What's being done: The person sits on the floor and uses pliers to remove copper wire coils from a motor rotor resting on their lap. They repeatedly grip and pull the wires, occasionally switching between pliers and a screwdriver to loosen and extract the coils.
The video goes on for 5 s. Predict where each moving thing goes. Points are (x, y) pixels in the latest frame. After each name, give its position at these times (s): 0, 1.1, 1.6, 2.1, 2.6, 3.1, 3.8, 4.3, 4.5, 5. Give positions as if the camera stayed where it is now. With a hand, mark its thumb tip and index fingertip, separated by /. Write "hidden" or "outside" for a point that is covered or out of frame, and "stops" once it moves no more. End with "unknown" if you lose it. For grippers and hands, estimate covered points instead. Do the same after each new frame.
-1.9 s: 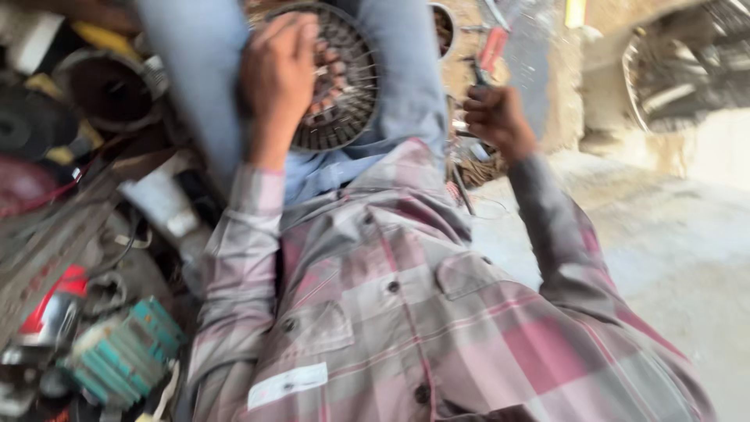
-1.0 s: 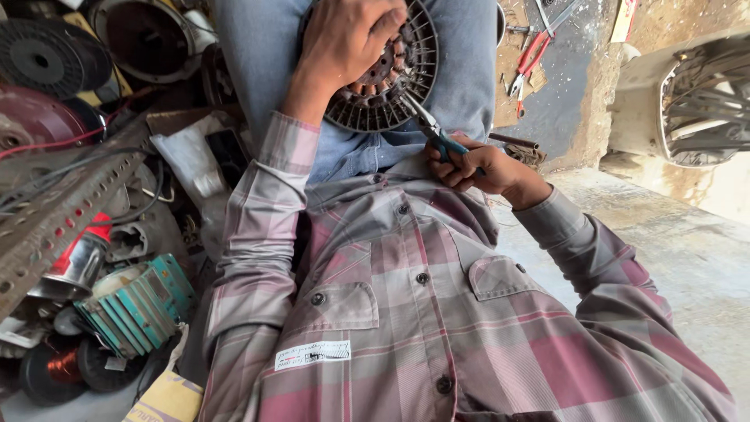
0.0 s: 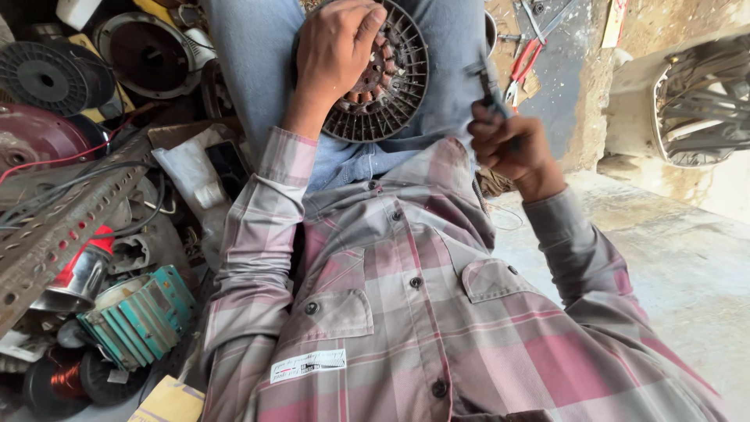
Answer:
blue-handled needle-nose pliers: (493, 102) (435, 143) (415, 116) (424, 136) (528, 92) (448, 140) (423, 119) (424, 117) (432, 126) (408, 114)
left hand: (383, 6)/(376, 10) (398, 31)/(391, 30) (379, 11)/(375, 20) (388, 18)/(386, 20) (376, 23)/(374, 24) (393, 27)/(392, 19) (386, 10)/(385, 14) (385, 11)/(383, 11) (386, 13)/(385, 10) (381, 10)/(381, 9)
right hand: (494, 124)/(487, 110) (455, 179)/(436, 165) (425, 141)/(433, 116) (451, 156)/(428, 146) (526, 116)/(510, 113) (484, 170)/(463, 153) (435, 154)/(439, 130) (444, 157)/(433, 145) (445, 156)/(428, 140) (420, 153)/(421, 124)

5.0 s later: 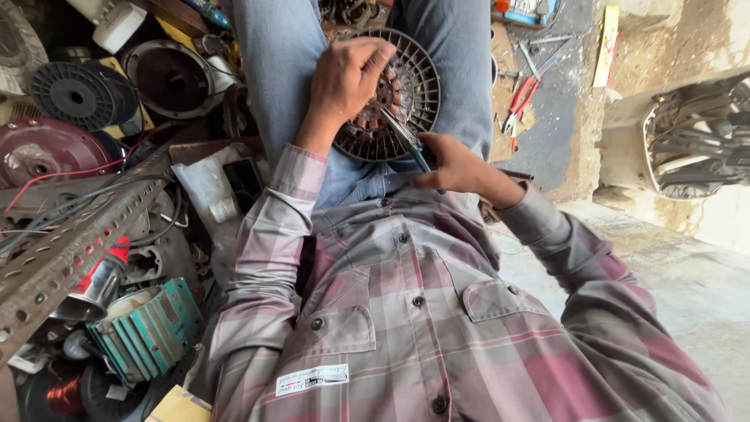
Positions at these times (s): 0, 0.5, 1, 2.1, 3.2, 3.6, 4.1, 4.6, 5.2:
blue-handled needle-nose pliers: (410, 141) (461, 127) (516, 109) (415, 146) (510, 125) (435, 166) (422, 151) (451, 96) (523, 120)
left hand: (390, 46)/(389, 46) (385, 49)/(384, 45) (370, 57)/(371, 49) (398, 54)/(388, 65) (380, 56)/(373, 48) (400, 64)/(397, 58) (394, 57)/(390, 62) (394, 49)/(395, 62) (390, 71)/(397, 58)
right hand: (422, 178)/(422, 150) (482, 152)/(469, 139) (525, 132)/(511, 130) (424, 174)/(422, 151) (511, 156)/(495, 144) (457, 195)/(442, 181) (426, 184)/(418, 161) (466, 143)/(464, 127) (520, 145)/(508, 140)

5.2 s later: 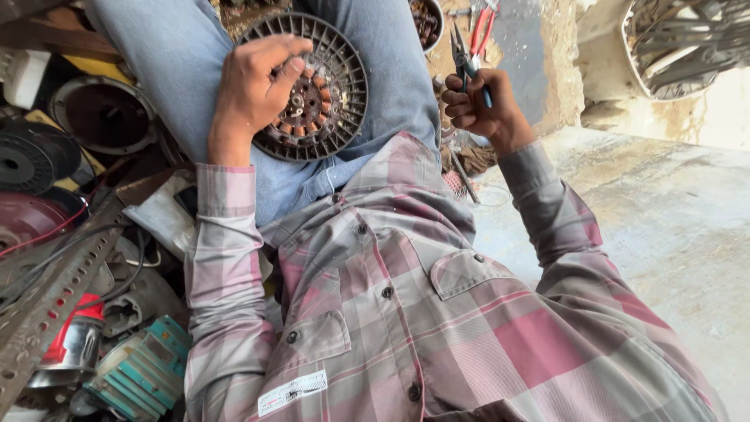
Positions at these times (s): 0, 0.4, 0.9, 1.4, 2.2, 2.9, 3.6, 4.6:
blue-handled needle-nose pliers: (465, 68) (377, 160) (359, 139) (400, 101) (405, 133) (361, 122) (459, 58) (379, 140)
left hand: (302, 56)/(307, 39) (313, 58)/(315, 43) (309, 41)/(309, 30) (291, 33)/(292, 35) (310, 52)/(313, 42) (295, 29)/(316, 29) (283, 39)/(288, 39) (307, 46)/(313, 46)
right hand: (467, 96)/(455, 94) (407, 177)/(396, 171) (372, 169)/(364, 150) (410, 127)/(404, 111) (436, 146)/(413, 137) (381, 153)/(377, 124) (464, 83)/(457, 85) (396, 168)/(384, 161)

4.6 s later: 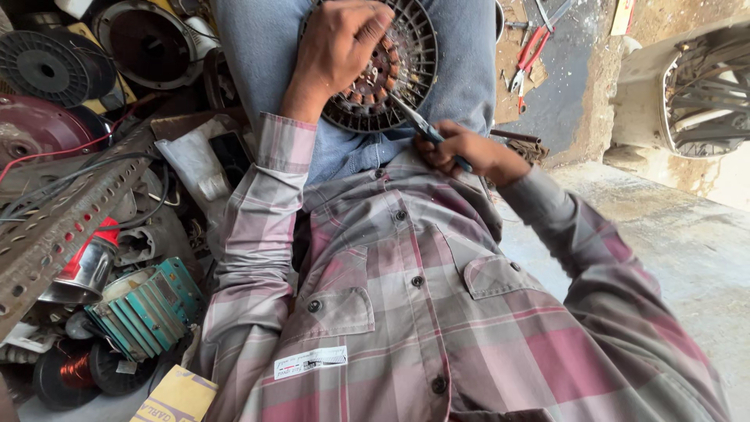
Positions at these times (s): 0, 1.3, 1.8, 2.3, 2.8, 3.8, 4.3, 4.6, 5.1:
blue-handled needle-nose pliers: (425, 129) (527, 76) (499, 100) (441, 130) (425, 116) (410, 113) (532, 72) (520, 84) (441, 135)
left hand: (388, 13)/(388, 16) (372, 5)/(369, 2) (382, 21)/outside (378, 24)/(393, 1) (389, 29)/(393, 4) (385, 14)/(389, 3) (378, 0)/outside (377, 14)/(375, 1) (397, 24)/(389, 24)
right hand: (436, 160)/(425, 151) (510, 116)/(507, 110) (505, 125)/(493, 117) (450, 157)/(440, 149) (438, 147)/(432, 127) (437, 151)/(426, 120) (525, 100)/(510, 86) (521, 120)/(499, 101) (467, 173)/(440, 148)

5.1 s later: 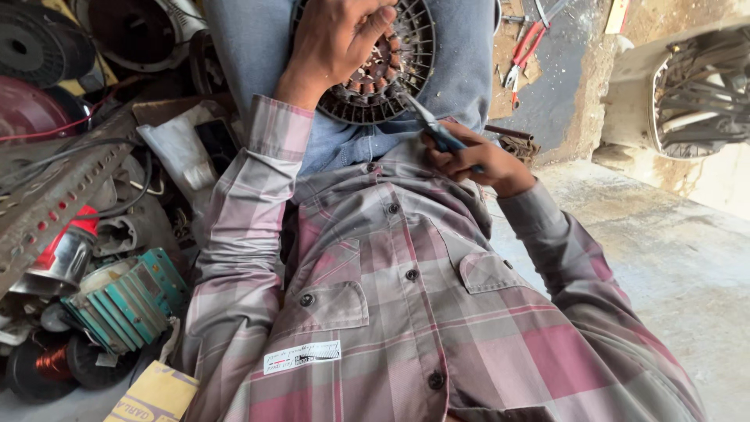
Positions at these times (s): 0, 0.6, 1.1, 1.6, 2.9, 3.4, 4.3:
blue-handled needle-nose pliers: (436, 130) (401, 103) (515, 74) (521, 67) (400, 98) (525, 70) (422, 121)
round motor rotor with copper coils: (367, 59) (367, 55) (361, 55) (352, 51) (360, 46) (352, 49) (359, 51)
left hand: (395, 13)/(386, 13) (389, 2)/(391, 6) outside outside outside outside outside
right hand: (461, 169)/(434, 143) (421, 146)/(424, 117) (509, 100)/(498, 83) (531, 82)/(513, 77) (419, 137)/(421, 107) (523, 89)/(510, 81) (440, 157)/(414, 139)

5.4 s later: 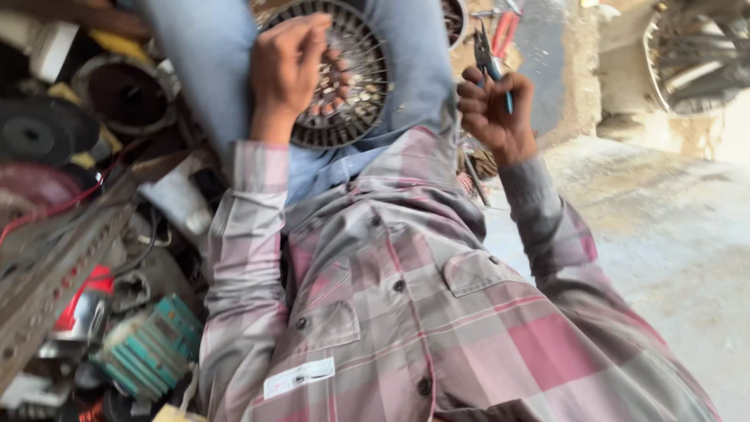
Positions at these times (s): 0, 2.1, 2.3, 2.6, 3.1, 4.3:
blue-handled needle-nose pliers: (490, 68) (393, 130) (365, 116) (376, 95) (464, 49) hidden
left hand: (319, 24)/(324, 20) (334, 23)/(324, 42) (326, 19)/(320, 37) (302, 24)/(324, 23) (301, 29)/(313, 22) (355, 126)/(321, 65)
right hand: (490, 90)/(476, 83) (406, 165)/(387, 153) (391, 147)/(380, 117) (404, 126)/(398, 89) (462, 70)/(462, 69) (476, 2)/outside

